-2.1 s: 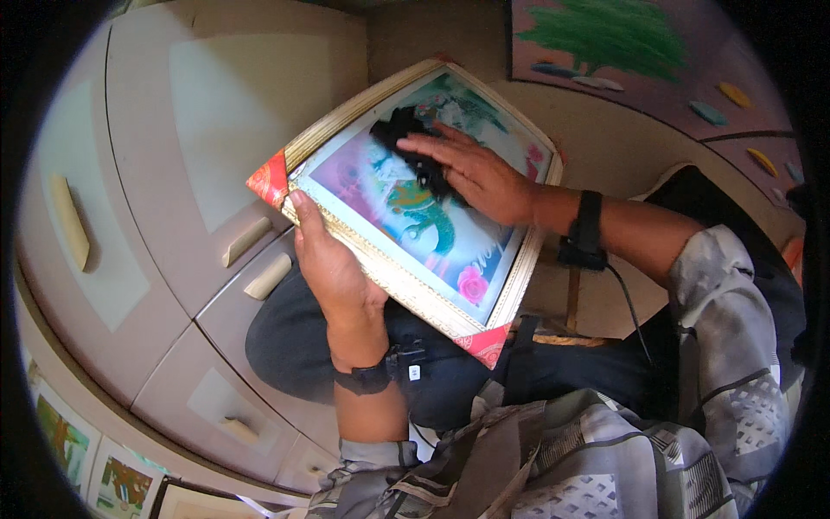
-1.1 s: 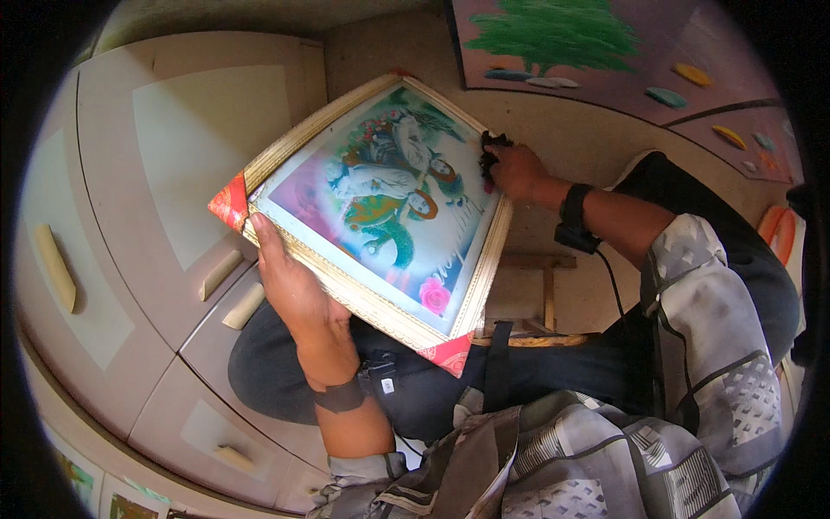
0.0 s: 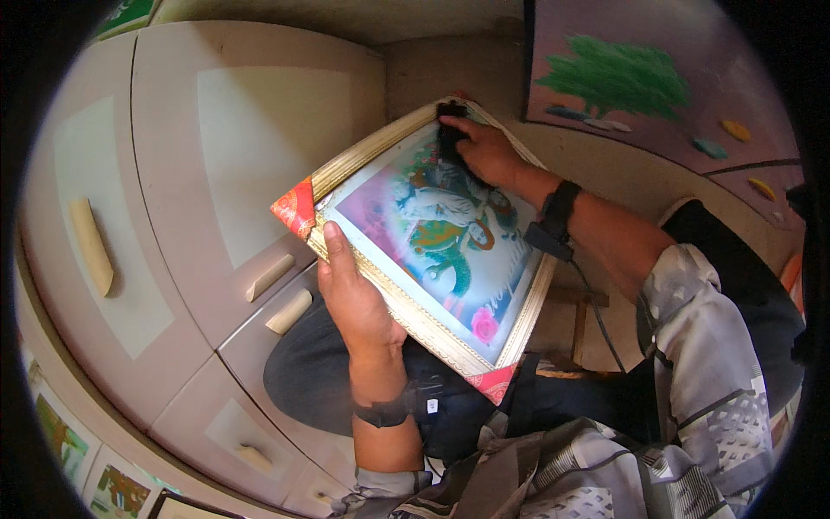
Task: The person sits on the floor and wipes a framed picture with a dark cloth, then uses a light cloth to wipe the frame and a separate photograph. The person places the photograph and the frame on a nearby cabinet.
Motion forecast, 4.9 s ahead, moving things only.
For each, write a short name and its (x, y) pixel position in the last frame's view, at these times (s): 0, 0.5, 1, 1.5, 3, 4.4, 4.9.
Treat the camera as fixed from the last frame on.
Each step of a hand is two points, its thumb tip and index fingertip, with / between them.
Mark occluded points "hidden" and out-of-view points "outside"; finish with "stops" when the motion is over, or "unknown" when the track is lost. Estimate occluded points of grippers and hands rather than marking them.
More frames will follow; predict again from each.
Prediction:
gold-framed picture with red corners: (428, 240) (439, 257) (430, 259) (424, 254) (419, 253) (435, 240) (433, 229)
black cloth: (451, 130) (326, 166) (333, 170) (373, 143) (379, 140) (379, 129) (474, 107)
right hand: (460, 145)/(444, 122) (386, 203)/(332, 181) (386, 191)/(342, 175) (402, 165)/(366, 150) (405, 153)/(363, 130) (412, 165)/(374, 122) (488, 135)/(475, 102)

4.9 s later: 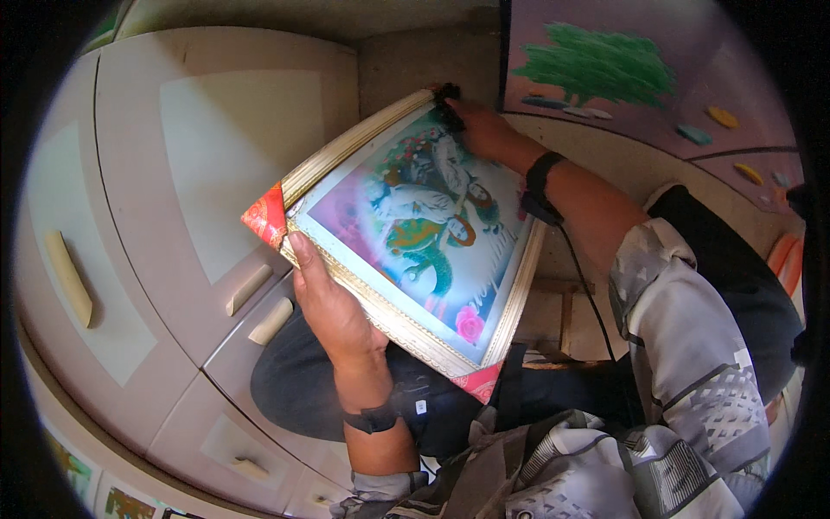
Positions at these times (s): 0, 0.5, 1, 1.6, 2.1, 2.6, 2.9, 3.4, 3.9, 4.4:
gold-framed picture with red corners: (409, 231) (409, 229) (405, 231) (408, 231) (420, 232) (419, 228) (424, 218) (418, 220) stops
black cloth: (447, 106) (470, 124) (450, 110) (478, 134) (527, 178) (534, 219) (512, 302) (543, 213) (527, 270) (539, 212)
left hand: (289, 239)/(326, 217) (287, 239)/(325, 214) (287, 240)/(323, 217) (287, 238)/(325, 219) (283, 228)/(319, 205) (279, 213)/(311, 191) (278, 207)/(312, 184) (276, 212)/(308, 189) (278, 207)/(311, 185) (277, 219)/(310, 195)
right hand: (463, 133)/(449, 101) (467, 115)/(478, 107) (456, 111)/(453, 91) (479, 133)/(487, 132) (532, 174)/(533, 170) (533, 211)/(539, 205) (518, 295)/(514, 271) (541, 208)/(535, 193) (531, 263)/(519, 246) (541, 202)/(533, 191)

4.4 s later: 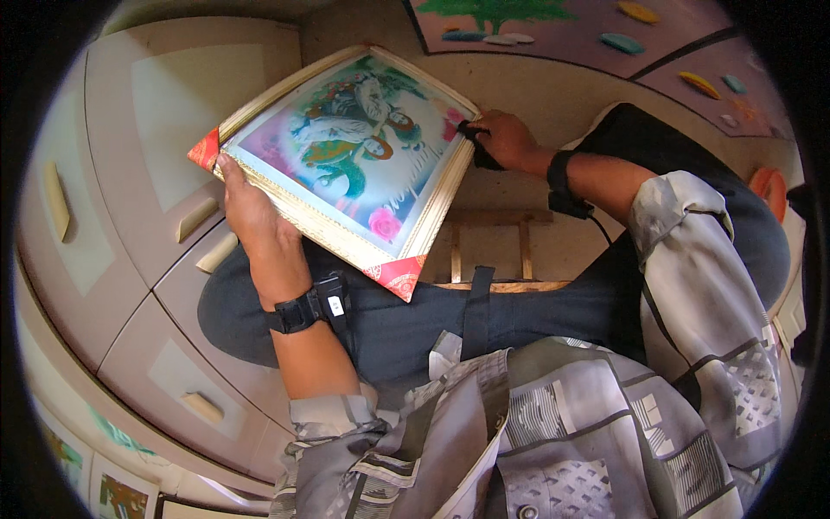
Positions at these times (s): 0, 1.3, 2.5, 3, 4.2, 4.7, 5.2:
gold-framed picture with red corners: (345, 153) (333, 139) (353, 155) (359, 125) (356, 128) (351, 131) (362, 110)
black cloth: (479, 145) (355, 230) (501, 177) (389, 207) hidden hidden hidden
left hand: (220, 159)/(249, 140) (224, 135)/(254, 118) (374, 174)/(361, 151) (394, 143)/(392, 138) (402, 151)/(393, 139) (403, 153)/(396, 146) (427, 139)/(430, 160)
right hand: (478, 135)/(470, 127) (350, 228)/(336, 204) (486, 80)/(449, 63) (461, 58)/(419, 36) unknown

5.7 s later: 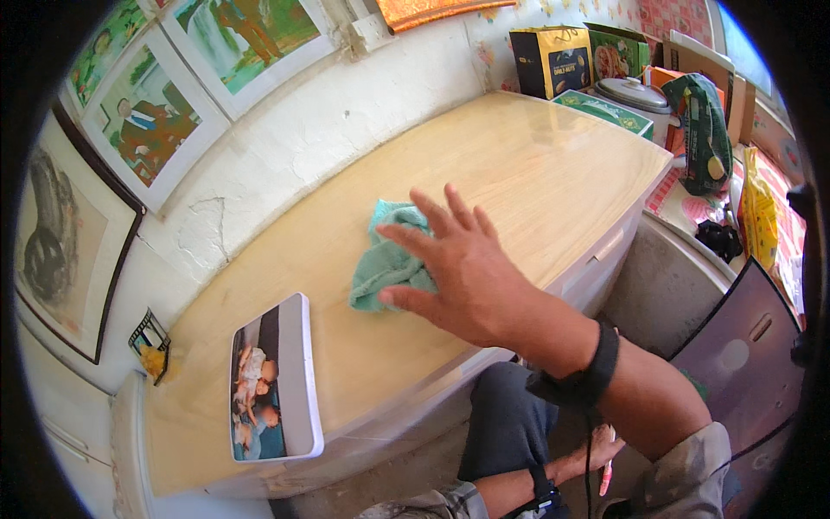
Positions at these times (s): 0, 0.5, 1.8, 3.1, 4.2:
gold-framed picture with red corners: (607, 465) (616, 450) (605, 407) (601, 407) (598, 405)
light teal cloth: (389, 257) (464, 294) (593, 403) (592, 392) (586, 405)
left hand: (629, 436)/(624, 426) (627, 431)/(619, 423) (597, 400)/(601, 403) (596, 406)/(591, 408) (587, 408)/(584, 410)
right hand: (399, 291)/(394, 234) (507, 327)/(493, 305) (600, 424)/(592, 413) (595, 394)/(592, 393) (588, 408)/(593, 402)

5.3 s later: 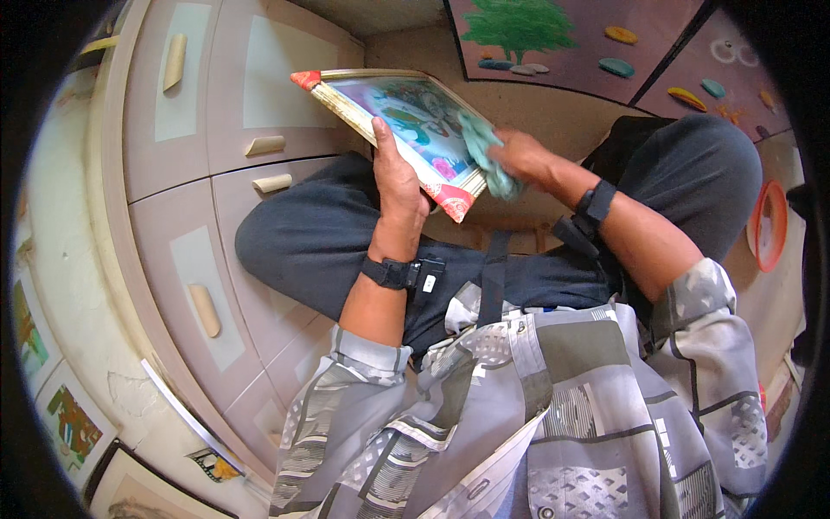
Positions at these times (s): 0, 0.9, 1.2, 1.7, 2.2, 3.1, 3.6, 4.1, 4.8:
gold-framed picture with red corners: (402, 132) (395, 119) (414, 120) (430, 130) (436, 133) (499, 69) (480, 22) (479, 7) (467, 1)
light teal cloth: (485, 153) (441, 166) (518, 115) (612, 17) (643, 7) (624, 12) (628, 18) (619, 21) (617, 23)
left hand: (371, 121)/(405, 111) (355, 137)/(402, 117) (415, 125)/(413, 114) (416, 152)/(419, 138) (414, 173)/(414, 160) (460, 75)/(469, 60) (425, 13)/(429, 6) outside unknown
right hand: (480, 149)/(481, 147) (439, 159)/(439, 159) (517, 106)/(502, 111) (635, 8)/outside (668, 3)/outside (638, 3)/outside (642, 12)/outside (632, 14)/outside (631, 19)/(605, 0)

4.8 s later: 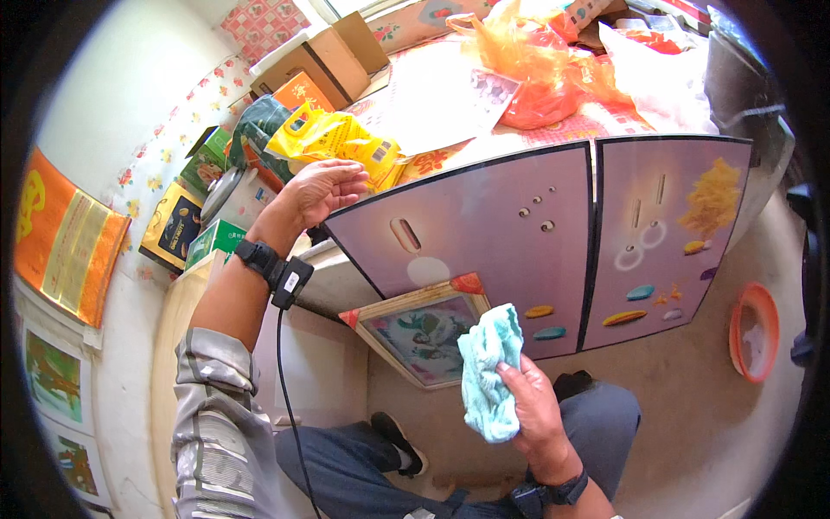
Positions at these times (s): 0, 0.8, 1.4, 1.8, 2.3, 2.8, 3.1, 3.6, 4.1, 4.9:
light teal cloth: (492, 372) (502, 380) (498, 374) (485, 362) (485, 349) (497, 372) (507, 379) (514, 394) (521, 400) (516, 408)
laminated black-and-white photographs: (447, 99) (447, 99) (328, 96) (215, 173) (320, 379) (315, 397) (307, 396) (319, 398) (352, 397) (352, 429)
left hand: (355, 165)/(359, 166) (403, 153)/(407, 154) (284, 101)/(283, 96) (118, 188)/(111, 180) (212, 323)/(207, 302) (244, 322)/(238, 311) (242, 318)/(238, 306) (245, 324)/(245, 317) (258, 326)/(266, 317) (263, 346)/(280, 332)
right hand: (501, 365)/(488, 348) (512, 371)/(502, 357) (507, 366)/(497, 351) (496, 351)/(479, 333) (490, 339)/(474, 324) (478, 363)/(479, 353) (485, 374)/(490, 365) (493, 385)/(494, 379) (509, 380)/(501, 378) (501, 413)/(495, 385)

